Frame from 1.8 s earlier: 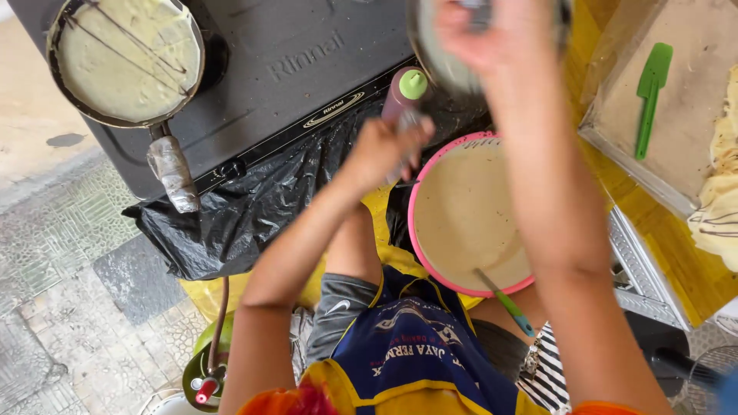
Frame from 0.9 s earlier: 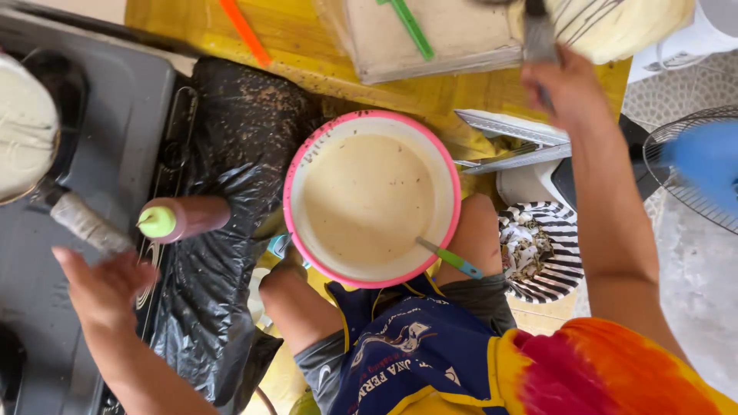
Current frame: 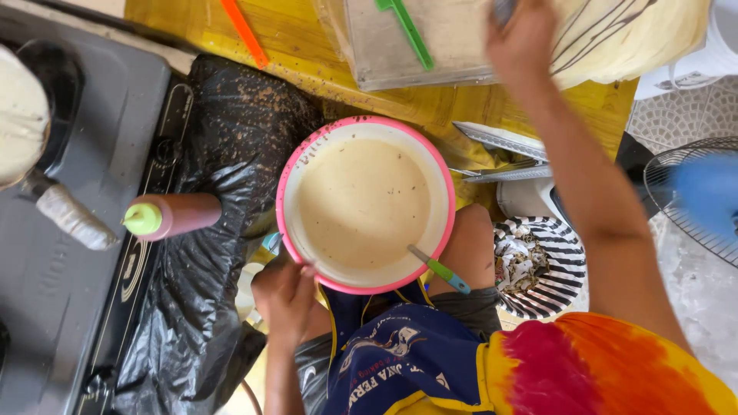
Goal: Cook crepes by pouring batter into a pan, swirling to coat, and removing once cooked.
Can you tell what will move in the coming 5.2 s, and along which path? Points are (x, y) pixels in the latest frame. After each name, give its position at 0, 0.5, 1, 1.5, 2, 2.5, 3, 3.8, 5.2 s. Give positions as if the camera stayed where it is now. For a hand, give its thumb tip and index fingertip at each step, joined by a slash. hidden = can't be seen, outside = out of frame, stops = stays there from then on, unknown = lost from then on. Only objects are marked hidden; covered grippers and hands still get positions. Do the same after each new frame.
black crepe pan with slim wrapped handle: (503, 9) (39, 349) (221, 307) (343, 275) (183, 288) (102, 272) (334, 147) (609, 311) (305, 241)
chocolate squeeze bottle with green cap: (175, 216) (175, 216) (264, 245) (423, 309) (293, 217) (242, 208) (201, 201) stops
green spatula: (407, 30) (407, 30) (407, 30) (407, 30) (407, 30) (407, 30) (491, 108) (625, 338) hidden
left hand: (308, 270)/(309, 270) (248, 396)/(226, 384) (269, 387)/(276, 404) (345, 351)/(345, 362) (253, 388)/(256, 404) (217, 384)/(230, 382) (345, 265)/(349, 282) (534, 345)/(520, 360) (327, 346)/(328, 372)
right hand: (470, 30)/(478, 12) (214, 299)/(235, 291) (236, 258)/(245, 214) (388, 328)/(409, 285) (271, 229)/(278, 188) (290, 108)/(291, 92) (505, 146)/(508, 145) (596, 355)/(592, 352) (441, 116)/(439, 130)

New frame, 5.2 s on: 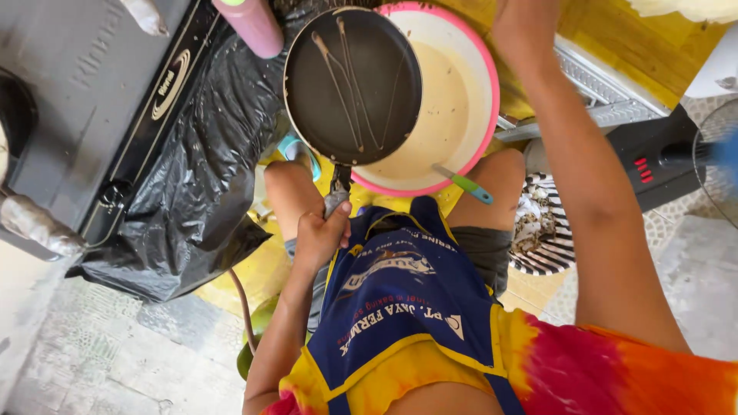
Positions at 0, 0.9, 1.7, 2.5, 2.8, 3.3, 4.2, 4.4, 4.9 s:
black crepe pan with slim wrapped handle: (353, 86) (356, 122) (349, 108) (410, 142) (427, 134) (439, 129) (391, 114) (398, 133) (397, 129)
ladle with green handle: (462, 183) (493, 145) (443, 100) (460, 131) (488, 121) (490, 120) (488, 142) (447, 170) (440, 185)
left hand: (348, 203)/(343, 227) (326, 190)/(301, 195) (327, 183)/(341, 201) (381, 184)/(371, 202) (381, 205)/(371, 217) (385, 209)/(379, 221) (341, 202)/(318, 206) (325, 194)/(316, 200) (336, 195)/(325, 196)
right hand: outside/(515, 8) (552, 173)/(542, 143) (509, 144)/(494, 119) (505, 179)/(508, 156) (529, 186)/(536, 158) (533, 188)/(539, 164) (517, 185)/(521, 169) (474, 189)/(473, 177) (454, 201)/(450, 187)

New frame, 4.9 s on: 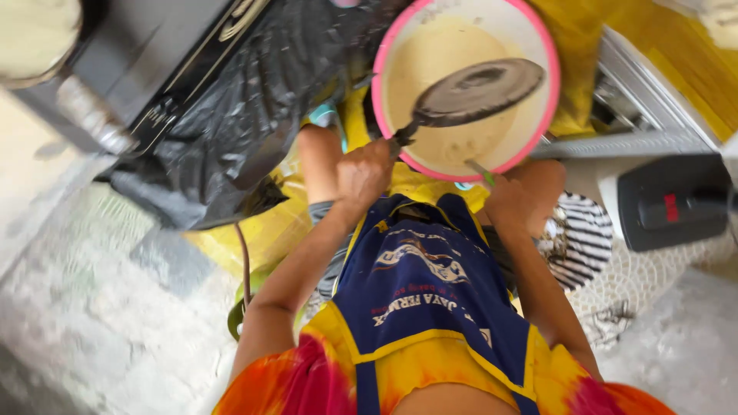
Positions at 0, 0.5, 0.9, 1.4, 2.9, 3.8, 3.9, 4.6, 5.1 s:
black crepe pan with thick wrapped handle: (32, 32) (32, 32) (41, 54) outside outside (333, 74) (370, 82) (469, 108) (444, 94)
black crepe pan with slim wrapped handle: (479, 92) (441, 75) (292, 18) (35, 28) hidden (128, 128) stops
chocolate squeeze bottle with green cap: (346, 2) (346, 2) (346, 2) (346, 2) (346, 2) (427, 14) (463, 77) (548, 177) (512, 100)
ladle with green handle: (482, 173) (489, 176) (494, 179) (501, 182) stops
left hand: (389, 154)/(377, 151) (394, 158)/(386, 164) (297, 163)/(286, 157) (93, 88)/(128, 101) (477, 76)/(464, 51) (339, 173)/(331, 193) (362, 173)/(351, 198) (427, 184)/(417, 195) (410, 178)/(398, 190)
right hand: (495, 189)/(491, 177) (292, 166)/(280, 145) (25, 79)/(42, 92) (415, 37)/(372, 29) outside (401, 1)/outside (423, 86)/(450, 51) (501, 172)/(532, 143) (467, 120)/(502, 94)

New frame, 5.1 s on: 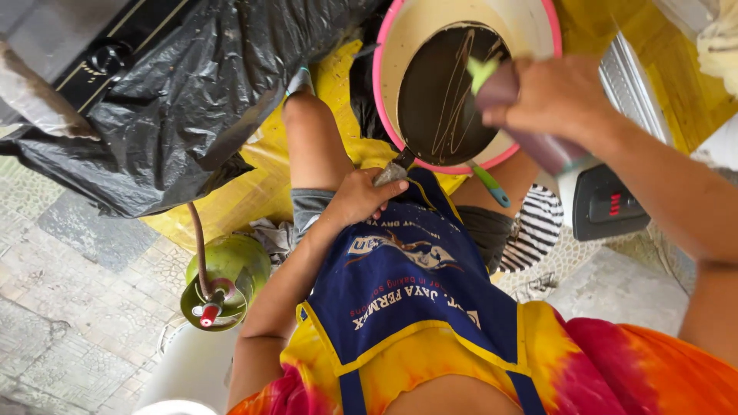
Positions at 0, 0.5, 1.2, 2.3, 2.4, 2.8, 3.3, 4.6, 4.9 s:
black crepe pan with thick wrapped handle: (454, 95) (214, 14) (411, 89) (436, 36) (434, 34) (440, 37) (483, 104) (493, 100) (478, 103)
chocolate squeeze bottle with green cap: (530, 118) outside hidden outside stops
ladle with green handle: (489, 183) (489, 183) (492, 159) (556, 104) (567, 97) (557, 118) (546, 120) (495, 162) (478, 164)
left hand: (406, 182)/(390, 192) (281, 177)/(276, 180) (376, 190)/(361, 199) (410, 116)/(393, 139) (396, 116)/(392, 141) (415, 150)/(416, 159) (451, 150)/(430, 169) (405, 148)/(396, 143) (397, 150)/(395, 139)
right hand: (478, 129)/(514, 103) outside (511, 172)/(511, 176) (595, 177)/(610, 145) (596, 173)/(618, 137) (601, 191)/(609, 164) (567, 187)/(581, 163) (515, 195)/(515, 181) (491, 189)/(492, 172)

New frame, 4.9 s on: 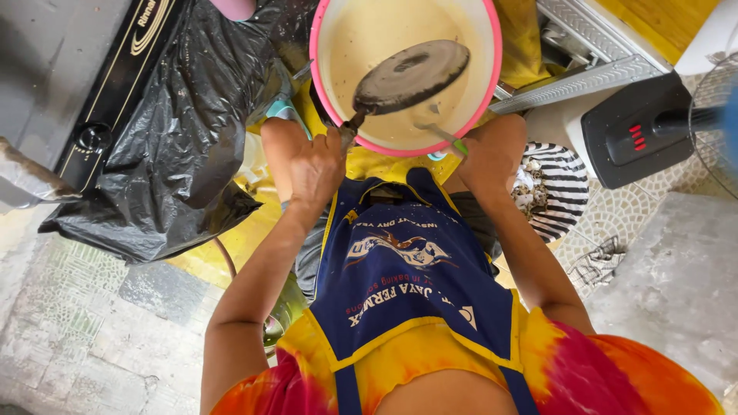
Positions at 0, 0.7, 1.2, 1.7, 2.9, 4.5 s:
black crepe pan with thick wrapped handle: (412, 77) (417, 52) (378, 31) outside outside hidden
black crepe pan with gray wrapped handle: hidden outside outside outside outside (230, 88)
chocolate squeeze bottle with green cap: (235, 8) (235, 8) (235, 8) (235, 8) (235, 8) (310, 1)
ladle with green handle: (445, 136) hidden hidden hidden (458, 147) (458, 147)
left hand: (335, 141)/(330, 131) (355, 142)/(352, 147) (339, 132)/(340, 141) (300, 65)/(298, 93) (263, 136)/(287, 169) (273, 194)/(277, 213)
right hand: (462, 155)/(461, 140) (266, 120)/(250, 95) outside outside outside outside

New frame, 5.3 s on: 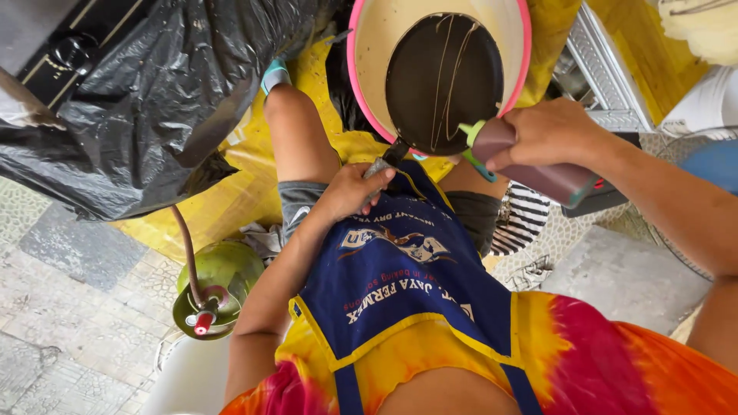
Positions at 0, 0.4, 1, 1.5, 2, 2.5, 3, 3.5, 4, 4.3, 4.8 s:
black crepe pan with gray wrapped handle: (444, 84) (253, 28) (378, 65) (411, 51) (433, 42) (415, 29) (481, 30) (484, 82) (505, 75) (502, 72) (442, 54)
chocolate squeeze bottle with green cap: (530, 161) outside hidden hidden hidden outside stops
ladle with green handle: (481, 168) (481, 168) (459, 139) (531, 117) (508, 85) (525, 49) (516, 84) (533, 89) (553, 73) (554, 68) (543, 81)
left hand: (392, 170)/(381, 188) (284, 200)/(280, 215) (349, 180)/(324, 196) (354, 134)/(322, 138) (383, 101)/(366, 126) (371, 136)/(376, 149) (416, 99)/(405, 128) (418, 151)/(398, 157) (421, 169)/(411, 176) (415, 165)/(406, 173) (378, 140)/(355, 138)
right hand: (485, 154)/(511, 133) outside (477, 142)/(485, 140) (574, 146)/(575, 127) (555, 143)/(559, 112) (563, 117)/(573, 83) (553, 147)/(565, 120) (549, 157)/(568, 134) (575, 156)/(596, 125) (574, 153)/(597, 122) (555, 149)/(571, 129)

